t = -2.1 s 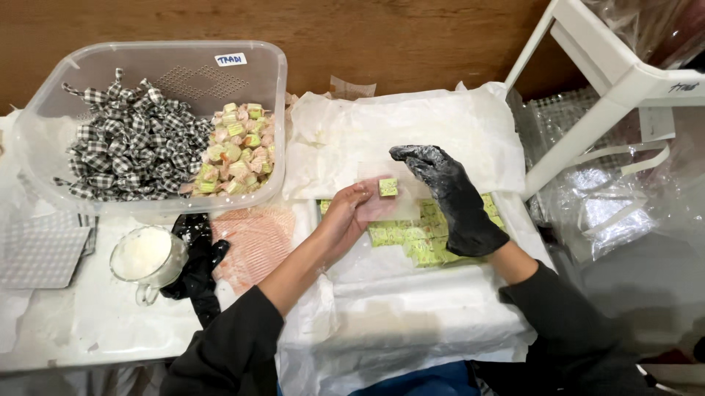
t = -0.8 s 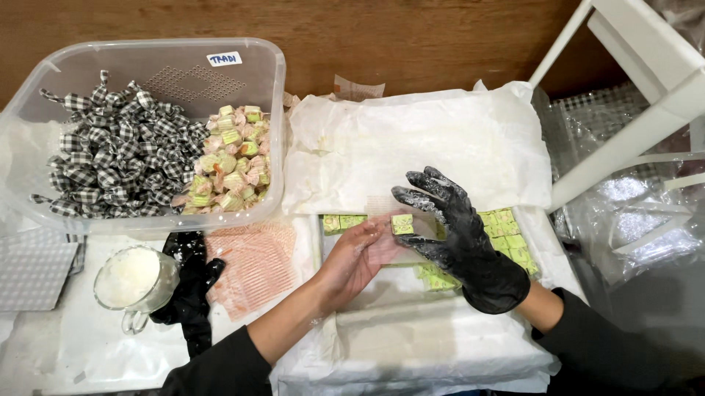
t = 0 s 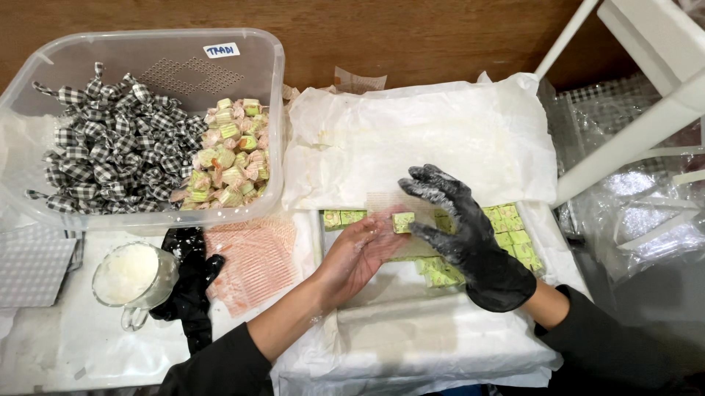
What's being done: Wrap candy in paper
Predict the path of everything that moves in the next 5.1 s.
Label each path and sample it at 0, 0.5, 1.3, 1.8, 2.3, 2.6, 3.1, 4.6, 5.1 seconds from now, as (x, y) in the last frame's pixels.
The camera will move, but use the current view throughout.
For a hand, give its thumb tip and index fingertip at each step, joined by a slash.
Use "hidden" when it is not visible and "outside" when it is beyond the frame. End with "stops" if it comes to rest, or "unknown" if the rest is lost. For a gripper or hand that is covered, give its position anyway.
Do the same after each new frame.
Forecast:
green nougat candy cube: (403, 222) (406, 224) (405, 229) (405, 229) (398, 230) (401, 234) (393, 226) (403, 236) (398, 224)
left hand: (379, 227)/(394, 218) (385, 228)/(402, 212) (385, 233)/(394, 214) (376, 221)/(392, 210) (391, 222)/(391, 215) (394, 224)/(391, 217) (386, 219)/(384, 212) (397, 228)/(400, 223) (387, 219)/(390, 207)
right hand: (403, 233)/(413, 177) (399, 217)/(411, 175) (406, 237)/(408, 195) (410, 260)/(402, 218) (406, 241)/(404, 202) (411, 244)/(409, 215) (427, 263)/(421, 226) (407, 237)/(402, 201) (411, 247)/(420, 196)

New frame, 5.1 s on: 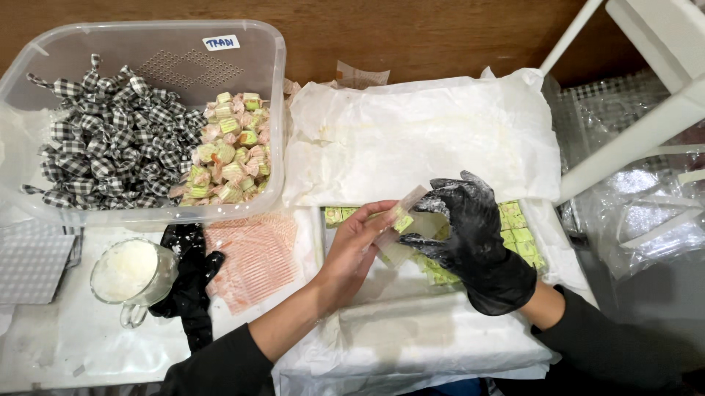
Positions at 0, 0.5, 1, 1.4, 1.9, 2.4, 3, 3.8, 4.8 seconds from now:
left hand: (391, 217)/(394, 203) (401, 228)/(402, 215) (403, 231)/(404, 226) (405, 232)/(405, 232) (407, 228)/(413, 234) (402, 229)/(404, 227) (401, 225)/(400, 222) (404, 218)/(406, 221) (400, 220)/(397, 230)
right hand: (414, 244)/(425, 193) (413, 239)/(422, 199) (407, 229)/(416, 191) (405, 220)/(413, 182) (408, 212)/(416, 173) (414, 209)/(422, 170) (423, 211)/(419, 205) (431, 212)/(411, 196) (407, 238)/(402, 212)

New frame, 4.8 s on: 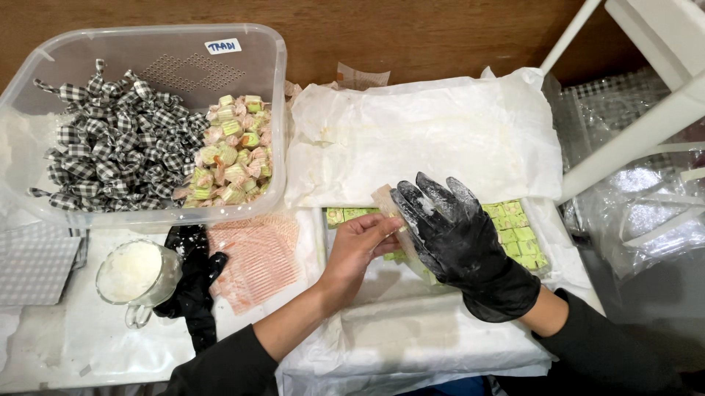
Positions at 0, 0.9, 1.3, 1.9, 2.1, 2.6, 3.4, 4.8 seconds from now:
left hand: (400, 220)/(396, 230) (393, 224)/(397, 213) (394, 221)/(393, 202) (396, 221)/(399, 207) (397, 223)/(401, 208) (396, 222)/(400, 207) (406, 233)/(404, 219) (399, 231)/(400, 223)
right hand: (406, 238)/(401, 212) (413, 241)/(406, 200) (435, 195)/(435, 193) (413, 228)/(426, 197) (437, 239)/(441, 214) (433, 245)/(438, 214) (431, 256)/(430, 214) (421, 252)/(410, 219)

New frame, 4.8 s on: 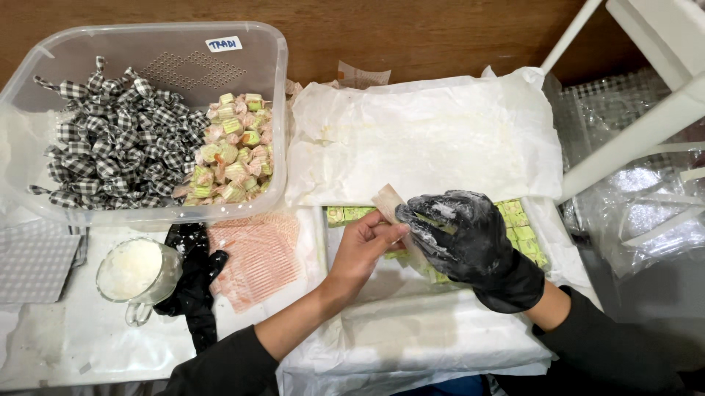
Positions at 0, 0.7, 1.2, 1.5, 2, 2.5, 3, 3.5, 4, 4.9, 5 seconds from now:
green nougat candy cube: (402, 223) (413, 235) (409, 237) (408, 233) (417, 229) (417, 228) (414, 227) (409, 222) (405, 213) (409, 224) (408, 225)
translucent candy wrapper: (400, 222) (412, 235) (406, 227) (406, 225) (415, 223) (416, 219) (414, 217) (404, 208) (405, 207) (406, 223) (405, 223)
left hand: (400, 230)/(401, 222) (403, 236)/(410, 232) (409, 244)/(412, 240) (415, 241)/(410, 241) (417, 242)/(409, 231) (421, 243)/(414, 237) (417, 236)/(416, 234) (411, 229)/(409, 227) (409, 224)/(405, 216) (414, 233)/(409, 231) (412, 234)/(409, 233)
right hand: (421, 251)/(410, 217) (430, 219)/(420, 187) (421, 246)/(420, 222) (415, 251)/(409, 216) (415, 233)/(418, 207) (417, 231)/(422, 203) (410, 238)/(419, 198) (415, 232)/(420, 202) (403, 223)/(417, 165) (409, 227)/(406, 207) (410, 231)/(406, 213)

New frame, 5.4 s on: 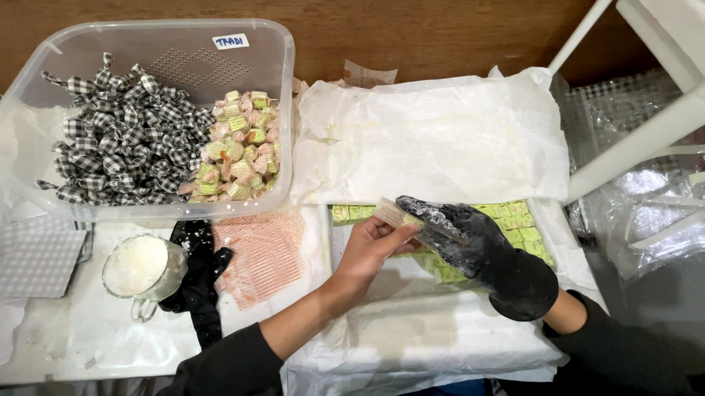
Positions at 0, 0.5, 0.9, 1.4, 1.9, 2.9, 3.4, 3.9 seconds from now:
green nougat candy cube: (411, 222) (411, 224) (410, 226) (413, 228) (410, 226) (406, 207) (411, 219) (396, 206)
translucent candy wrapper: (410, 222) (404, 220) (398, 217) (400, 218) (405, 221) (409, 208) (413, 219) (401, 204)
left hand: (414, 228)/(412, 225) (414, 228)/(410, 231) (408, 225)/(406, 227) (404, 220)/(407, 222) (394, 213)/(406, 215) (403, 218)/(399, 202) (421, 232)/(413, 212) (401, 211)/(396, 196)
right hand: (414, 230)/(408, 216) (429, 243)/(414, 226) (415, 248)/(411, 222) (420, 249)/(418, 222) (424, 230)/(427, 204) (422, 217)/(430, 197) (419, 224)/(425, 198) (440, 215)/(462, 163)

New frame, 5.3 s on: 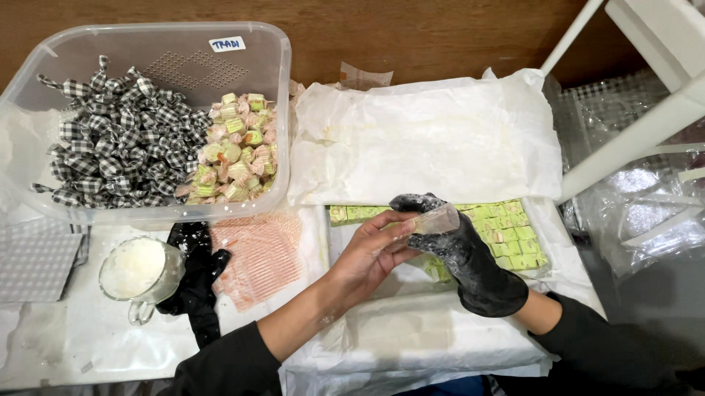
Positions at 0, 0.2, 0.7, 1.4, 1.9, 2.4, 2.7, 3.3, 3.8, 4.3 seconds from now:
green nougat candy cube: (403, 229) (400, 234) (405, 233) (413, 227) (412, 222) (414, 223) (415, 225) (412, 226) (416, 228) (419, 231)
translucent candy wrapper: (420, 225) (419, 229) (412, 232) (406, 228) (409, 224) (410, 225) (412, 226) (410, 227) (409, 232) (414, 235)
left hand: (411, 225)/(414, 216) (410, 229)/(411, 222) (409, 232)/(410, 222) (413, 231)/(407, 224) (418, 234)/(410, 221) (419, 238)/(415, 227) (419, 239)/(414, 229) (419, 238)/(414, 227) (418, 240)/(417, 235) (421, 241)/(421, 241)
right hand: (401, 238)/(413, 189) (406, 236)/(413, 198) (419, 225)/(417, 210) (413, 227)/(420, 219) (428, 225)/(426, 226) (429, 228)/(423, 232) (434, 227)/(429, 232) (440, 221)/(430, 226) (443, 217)/(428, 223) (437, 224)/(420, 213)

